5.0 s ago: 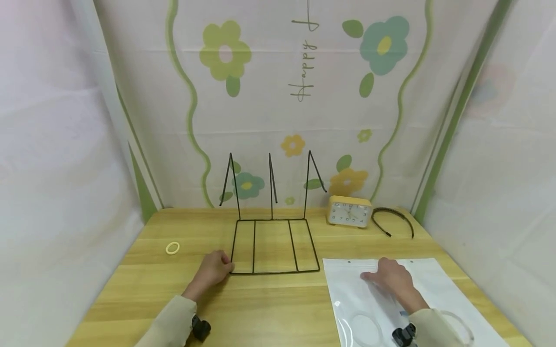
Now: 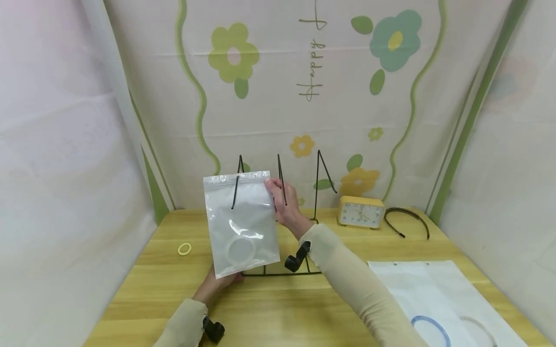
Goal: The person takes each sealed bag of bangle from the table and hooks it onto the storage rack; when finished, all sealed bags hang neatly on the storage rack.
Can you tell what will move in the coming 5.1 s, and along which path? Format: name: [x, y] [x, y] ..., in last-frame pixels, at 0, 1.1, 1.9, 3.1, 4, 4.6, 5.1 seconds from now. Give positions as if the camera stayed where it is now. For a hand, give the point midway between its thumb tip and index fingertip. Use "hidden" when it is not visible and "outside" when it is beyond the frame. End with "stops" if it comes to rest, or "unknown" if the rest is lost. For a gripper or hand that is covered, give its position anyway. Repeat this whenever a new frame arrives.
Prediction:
sealed bag with white bangle: [242, 224] [242, 196] [244, 193] stops
right hand: [264, 181] [264, 169] [264, 164] [348, 221] [417, 273] [424, 272] [420, 259]

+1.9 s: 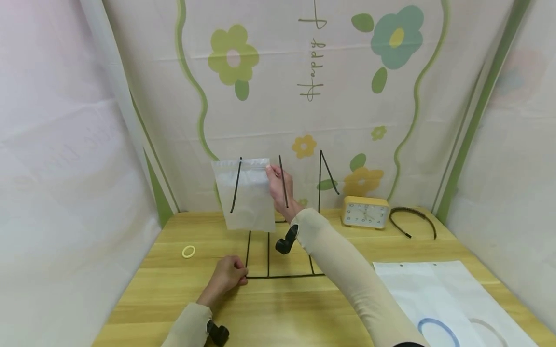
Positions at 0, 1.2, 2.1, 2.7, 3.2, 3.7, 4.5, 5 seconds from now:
sealed bag with blue bangle: [420, 306] [420, 306] [420, 306] [421, 309] [415, 302] [401, 296] [362, 276] [340, 252]
right hand: [266, 166] [352, 222] [424, 274] [431, 273] [426, 260] [418, 254] [395, 236] [376, 221]

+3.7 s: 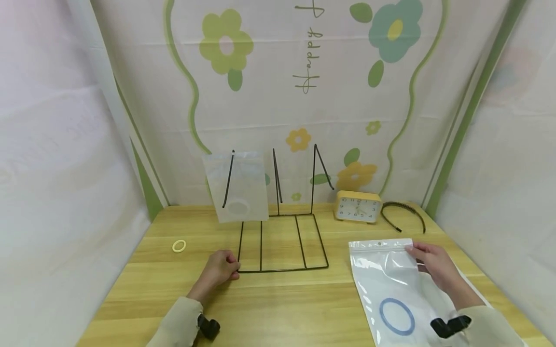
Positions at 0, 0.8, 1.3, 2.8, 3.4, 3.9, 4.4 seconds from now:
sealed bag with blue bangle: [394, 291] [359, 273] [337, 249] [282, 238] [280, 232] [279, 226] [278, 213]
right hand: [409, 249] [387, 232] [370, 217] [311, 202] [310, 199] [308, 193] [304, 181]

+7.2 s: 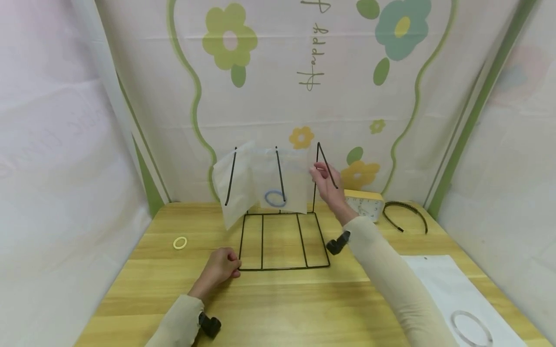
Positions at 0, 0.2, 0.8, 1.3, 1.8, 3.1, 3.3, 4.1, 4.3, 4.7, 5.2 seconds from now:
sealed bag with gray-brown bangle: [459, 301] [459, 301] [459, 301] [459, 301] [448, 299] [393, 278] [389, 277] [358, 260] [353, 253] [346, 241] [338, 228]
right hand: [314, 167] [333, 185] [412, 231] [440, 267] [445, 264] [404, 227] [399, 225] [376, 220] [372, 217] [370, 206] [367, 193]

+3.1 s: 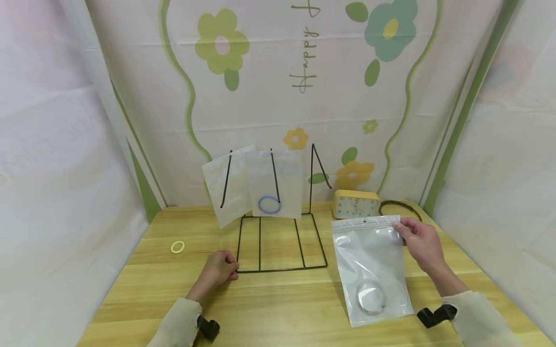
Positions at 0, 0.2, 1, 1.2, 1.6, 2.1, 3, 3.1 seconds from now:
sealed bag with gray-brown bangle: [372, 271] [365, 269] [338, 254] [335, 249] [330, 238] [324, 226] [318, 215] [317, 212]
right hand: [398, 225] [394, 223] [370, 219] [367, 215] [363, 205] [360, 192] [353, 181] [352, 178]

